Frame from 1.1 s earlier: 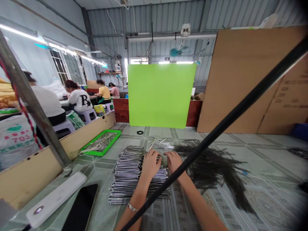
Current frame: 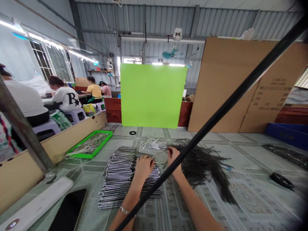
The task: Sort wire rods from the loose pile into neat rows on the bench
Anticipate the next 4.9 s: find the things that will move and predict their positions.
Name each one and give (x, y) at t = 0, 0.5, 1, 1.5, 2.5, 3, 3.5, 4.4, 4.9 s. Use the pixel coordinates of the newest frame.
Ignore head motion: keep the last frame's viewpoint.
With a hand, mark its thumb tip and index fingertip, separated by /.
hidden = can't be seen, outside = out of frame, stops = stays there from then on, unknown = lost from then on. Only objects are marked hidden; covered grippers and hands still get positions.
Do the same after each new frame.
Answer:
thin metal wire rod: (161, 153) (160, 159) (156, 158) (158, 150) (157, 153) (156, 154) (152, 156) hidden hidden
left hand: (154, 161)/(153, 162) (155, 153)/(158, 154) (151, 150)/(151, 157) (152, 154)/(151, 157) (154, 156)/(152, 159) (154, 157)/(152, 159) (153, 158)/(152, 149) (143, 154)/(142, 145) (154, 159)/(152, 159)
right hand: (169, 150)/(167, 149) (165, 147)/(168, 145) (163, 161)/(165, 162) unknown

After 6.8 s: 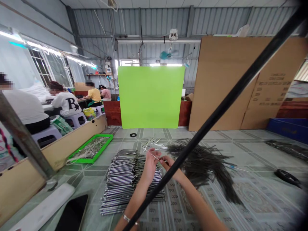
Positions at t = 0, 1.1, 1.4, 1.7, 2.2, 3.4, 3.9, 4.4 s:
thin metal wire rod: (158, 158) (154, 158) (158, 157) (152, 158) (146, 163) hidden hidden hidden
left hand: (150, 151)/(154, 151) (146, 152)/(151, 156) (144, 153)/(154, 146) (127, 150)/(137, 142) (124, 150)/(132, 146) (155, 162)/(153, 161) (154, 164)/(154, 162) (155, 164)/(155, 164)

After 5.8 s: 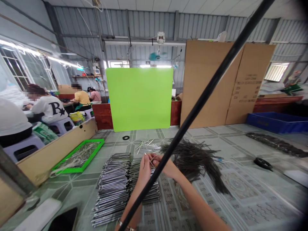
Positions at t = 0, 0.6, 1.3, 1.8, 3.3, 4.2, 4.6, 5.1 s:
thin metal wire rod: (150, 160) (143, 159) (144, 162) (144, 162) (149, 161) hidden hidden hidden
left hand: (147, 155)/(152, 159) (137, 152)/(143, 155) (121, 153)/(129, 157) (122, 153)/(130, 157) (123, 152)/(135, 147) (141, 153)/(142, 150) (146, 155)/(146, 156) (146, 152)/(144, 161)
right hand: (154, 160)/(154, 163) (175, 159)/(176, 160) (155, 171)/(152, 170) (156, 171)/(153, 171) (153, 164)/(151, 162) (165, 161)/(165, 158) (168, 156)/(167, 155) (161, 159)/(162, 158)

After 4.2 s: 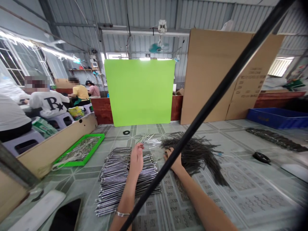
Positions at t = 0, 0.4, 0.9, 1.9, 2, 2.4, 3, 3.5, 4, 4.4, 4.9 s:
thin metal wire rod: hidden (161, 147) (156, 149) (151, 152) stops
left hand: (142, 148)/(144, 145) (147, 149)/(147, 151) (147, 146)/(146, 155) (133, 146)/(131, 156) (134, 147)/(131, 157) (138, 148)/(134, 158) stops

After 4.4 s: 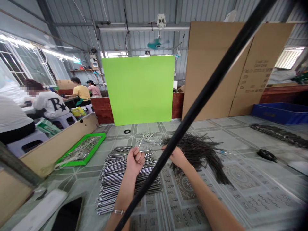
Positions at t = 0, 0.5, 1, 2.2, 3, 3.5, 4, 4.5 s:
thin metal wire rod: (150, 151) (150, 151) (150, 151) (152, 151) (146, 161) hidden hidden hidden
left hand: (138, 147)/(133, 157) (137, 147)/(133, 157) (138, 147)/(133, 157) (134, 144)/(147, 143) (133, 145)/(131, 142) (151, 154)/(149, 150) (152, 154)/(152, 152) (153, 155)/(153, 151)
right hand: (164, 151)/(161, 150) (164, 150)/(161, 150) (164, 150)/(161, 150) (157, 154)/(156, 153) (146, 163)/(146, 162) (151, 159)/(149, 159) (156, 152)/(156, 150) (160, 152)/(159, 151)

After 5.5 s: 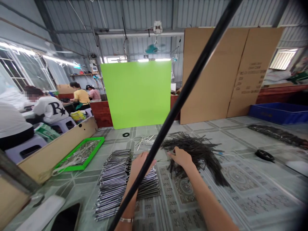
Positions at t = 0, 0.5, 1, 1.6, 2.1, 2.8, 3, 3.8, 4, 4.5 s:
thin metal wire rod: (169, 152) (167, 153) (160, 147) (158, 148) (157, 150) (157, 150) (157, 150) (151, 155) (149, 155) (143, 155)
left hand: (153, 160)/(149, 158) (152, 159)/(151, 158) (148, 158)/(149, 159) (147, 154)/(146, 157) (146, 154)/(145, 158) (147, 154)/(146, 159) (147, 154)/(146, 159) (147, 157)/(146, 149) (148, 161)/(145, 149) (144, 161)/(139, 148)
right hand: (168, 152)/(173, 153) (170, 155)/(170, 155) (163, 146)/(161, 144) (167, 144)/(166, 144) (164, 145)/(164, 146) (165, 146)/(164, 146) (164, 147)/(164, 147) (152, 162)/(150, 160) (151, 159)/(150, 158) (149, 158)/(146, 157)

